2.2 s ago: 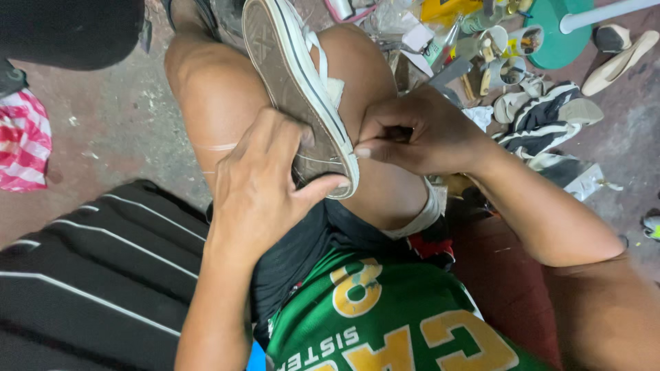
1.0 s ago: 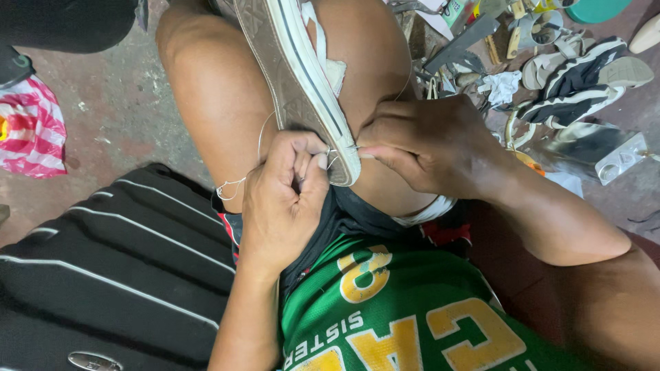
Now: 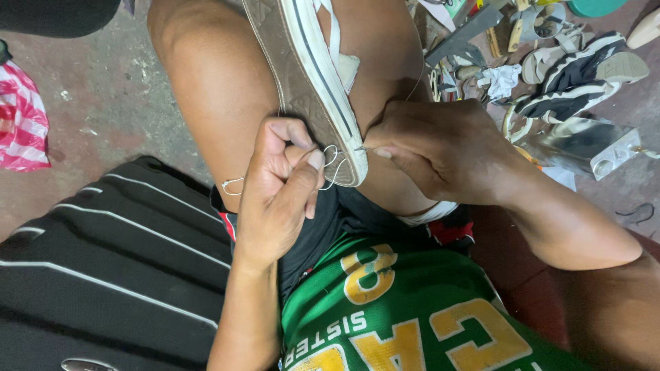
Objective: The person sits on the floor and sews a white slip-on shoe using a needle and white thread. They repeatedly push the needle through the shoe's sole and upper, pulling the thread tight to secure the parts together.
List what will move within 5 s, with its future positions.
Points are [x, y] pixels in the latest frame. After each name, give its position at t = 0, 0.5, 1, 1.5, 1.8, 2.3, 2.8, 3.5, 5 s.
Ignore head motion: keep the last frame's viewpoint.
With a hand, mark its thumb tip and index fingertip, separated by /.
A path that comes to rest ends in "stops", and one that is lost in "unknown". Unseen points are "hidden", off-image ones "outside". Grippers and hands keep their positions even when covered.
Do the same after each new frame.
white shoe with brown sole: [306, 70] [301, 66] [310, 65] [307, 60] [307, 52] [318, 43] [320, 46] [295, 63] [304, 54]
sewing awl needle with handle: [365, 148] [360, 145] [372, 144] [397, 130] [456, 130] [431, 149] [440, 157] [454, 170] [388, 144]
white thread: [333, 165] [336, 162] [347, 155] [343, 147] [387, 137] [396, 141] [388, 147] [385, 173] [331, 150]
left hand: [317, 156]/[305, 146] [334, 154]/[312, 159] [332, 159]/[316, 154] [373, 155]/[320, 138] [369, 157]/[316, 119] [394, 167]/[387, 125] [372, 152]/[367, 150] [373, 181]/[368, 111] [320, 159]/[300, 147]
right hand: [384, 149]/[375, 145] [381, 147]/[370, 140] [369, 158]/[392, 144] [376, 148]/[420, 129] [418, 129]/[464, 120] [411, 161]/[455, 141] [386, 215]/[398, 152] [412, 188]/[419, 175] [351, 181]/[357, 122]

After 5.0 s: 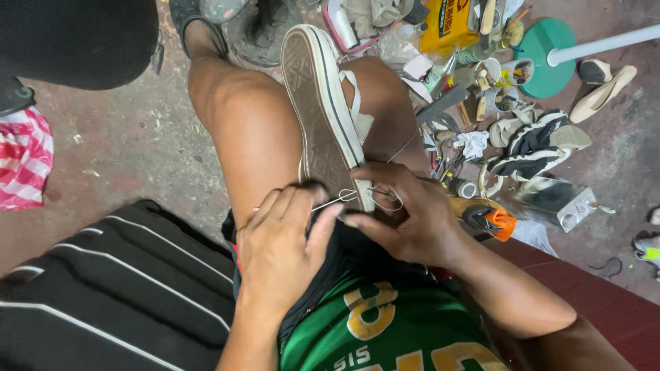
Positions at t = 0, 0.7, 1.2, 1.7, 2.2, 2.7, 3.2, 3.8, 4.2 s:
white shoe with brown sole: [326, 118] [325, 122] [321, 122] [327, 122] [323, 118] [327, 126] [329, 126] [340, 113] [350, 110]
sewing awl needle with handle: [392, 194] [390, 191] [386, 193] [373, 167] [392, 157] [431, 192] [420, 175] [439, 186] [414, 189]
white thread: [345, 197] [311, 194] [323, 187] [350, 188] [353, 178] [321, 201] [342, 194] [396, 151] [399, 144]
left hand: [336, 204]/[319, 193] [273, 200]/[238, 229] [307, 206]/[295, 163] [351, 190]/[331, 200] [327, 177]/[320, 192] [355, 202]/[317, 200] [362, 214]/[321, 198] [379, 199]/[372, 145] [381, 199]/[364, 155]
right hand: [358, 224]/[367, 174] [350, 204]/[358, 168] [368, 231]/[377, 145] [360, 208]/[368, 143] [361, 201]/[367, 130] [407, 176]/[419, 185] [420, 139]/[417, 155] [439, 177]/[428, 166] [425, 202]/[421, 183]

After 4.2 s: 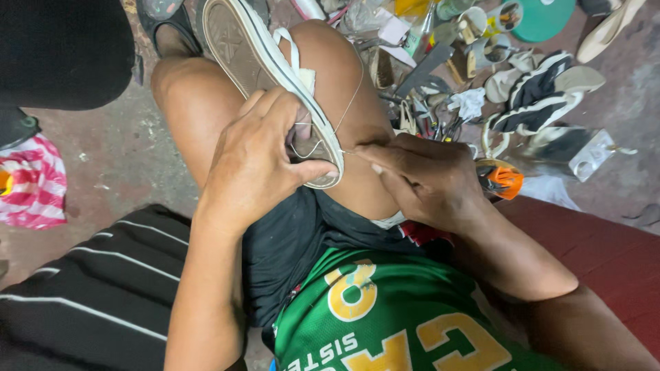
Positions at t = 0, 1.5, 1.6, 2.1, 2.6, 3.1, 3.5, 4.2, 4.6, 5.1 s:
white shoe with brown sole: [274, 85] [278, 82] [277, 82] [276, 85] [282, 99] [277, 99] [273, 99] [277, 103] stops
sewing awl needle with handle: [363, 155] [342, 155] [342, 154] [341, 154] [346, 159] [338, 162] [332, 166] [341, 172] stops
white thread: [344, 111] [348, 116] [347, 116] [347, 118] [270, 155] [352, 142] stops
left hand: [331, 171]/[298, 128] [335, 176]/[297, 139] [336, 175]/[297, 141] [334, 178]/[298, 143] [212, 147]/[185, 158] [326, 190]/[286, 149] [321, 187]/[285, 149] [332, 195]/[292, 164] stops
right hand: [379, 165]/[367, 146] [374, 182]/[345, 152] [375, 182]/[343, 148] [362, 177]/[340, 155] [377, 170]/[349, 154] [372, 205]/[343, 172] [355, 202]/[340, 174] [370, 180]/[337, 163] [375, 187]/[336, 168] [388, 198]/[350, 168]

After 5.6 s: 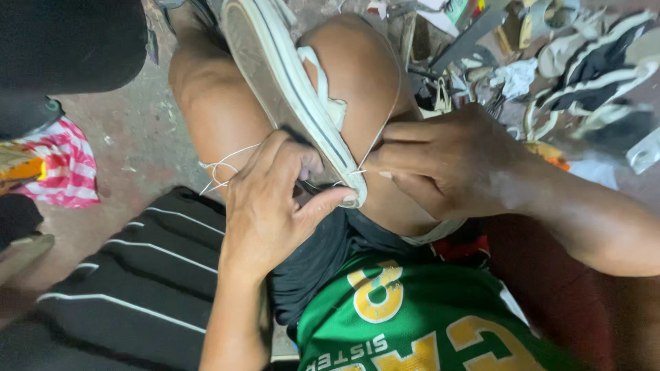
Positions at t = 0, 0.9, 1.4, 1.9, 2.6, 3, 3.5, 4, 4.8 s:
white shoe with brown sole: [291, 101] [283, 113] [281, 105] [296, 106] [356, 78] [297, 100] [290, 102] [289, 106] [278, 106]
sewing awl needle with handle: [367, 171] [378, 152] [368, 152] [382, 144] [449, 125] [354, 160] [347, 166] [358, 165] [409, 166]
white thread: [373, 144] [373, 144] [373, 144] [325, 185] [344, 170] [316, 184] [326, 172] [332, 179] [367, 168]
left hand: [353, 193]/[310, 169] [341, 190]/[306, 151] [343, 187]/[299, 161] [321, 198]/[291, 175] [301, 189]/[287, 186] [275, 178]/[295, 169] [320, 181]/[314, 174] [317, 182]/[304, 171] [366, 199]/[314, 174]
right hand: [392, 168]/[370, 161] [366, 161]/[359, 155] [351, 164]/[362, 157] [378, 156]/[388, 153] [440, 132]/[440, 130] [366, 164]/[367, 153] [361, 172]/[359, 161] [354, 186]/[384, 163] [396, 182]/[442, 161]

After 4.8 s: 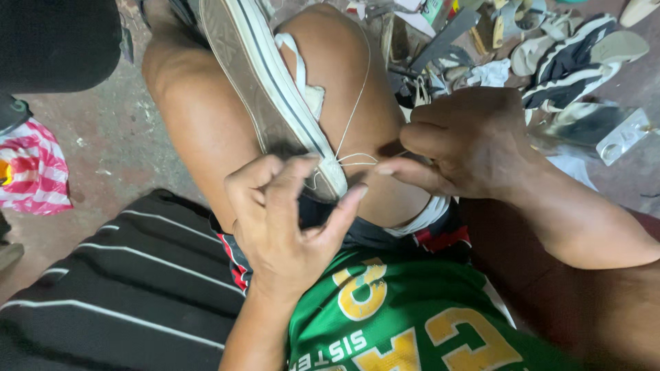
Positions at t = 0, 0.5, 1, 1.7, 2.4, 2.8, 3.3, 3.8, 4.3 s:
white shoe with brown sole: [268, 88] [277, 96] [276, 94] [272, 93] [274, 87] [272, 98] [281, 98] [277, 97] [283, 93]
sewing awl needle with handle: [398, 156] [416, 159] [438, 163] hidden hidden hidden [367, 150] [361, 155] [361, 159]
white thread: [356, 159] [348, 143] [373, 187] [362, 138] [344, 188] [308, 177] [307, 170] [282, 186] [270, 172]
left hand: [356, 187]/[305, 157] [318, 178]/[315, 171] [337, 190]/[342, 140] [356, 196]/[317, 105] [344, 193]/[319, 126] [290, 193]/[264, 156] [300, 180]/[282, 172] [262, 204]/[247, 196] [223, 182]/[184, 218]
right hand: [385, 172]/[430, 151] [358, 219]/[351, 161] [404, 193]/[414, 185] [582, 33]/[580, 12] [365, 178]/[342, 143] [332, 200]/[332, 142] [333, 183]/[332, 128] [328, 181]/[320, 131] [322, 178]/[315, 136]

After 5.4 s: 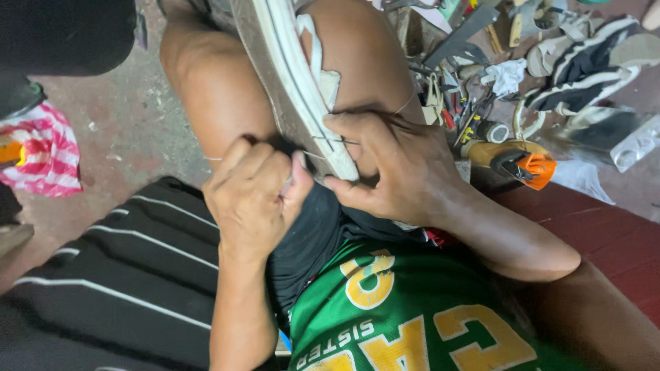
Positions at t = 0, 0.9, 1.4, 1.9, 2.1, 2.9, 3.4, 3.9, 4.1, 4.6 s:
white shoe with brown sole: [292, 77] [292, 84] [299, 84] [294, 83] [291, 85] [277, 83] [273, 100] [269, 103] stops
sewing awl needle with handle: [340, 141] [380, 113] [440, 123] [357, 160] [356, 161] [346, 149] [372, 137] [370, 133] [365, 137] [364, 143]
white thread: [311, 156] [316, 171] [286, 154] [328, 165] [322, 166] [341, 106] [341, 106] [341, 106] [341, 106] [282, 199]
left hand: [301, 153]/[280, 178] [333, 176]/[295, 177] [210, 151]/[203, 162] [337, 178]/[302, 153] [337, 181]/[300, 155] [332, 166]/[296, 149] [326, 174]/[294, 141] [319, 177]/[289, 139] [318, 175]/[290, 140] [310, 194]/[262, 150]
right hand: [329, 183]/[334, 119] [367, 135]/[370, 155] [443, 91]/[404, 100] [381, 164]/[357, 150] [381, 164]/[354, 149] [379, 165]/[351, 149] [362, 147]/[348, 141] [350, 146]/[354, 145] [344, 149]/[353, 145] [348, 153]/[353, 147]

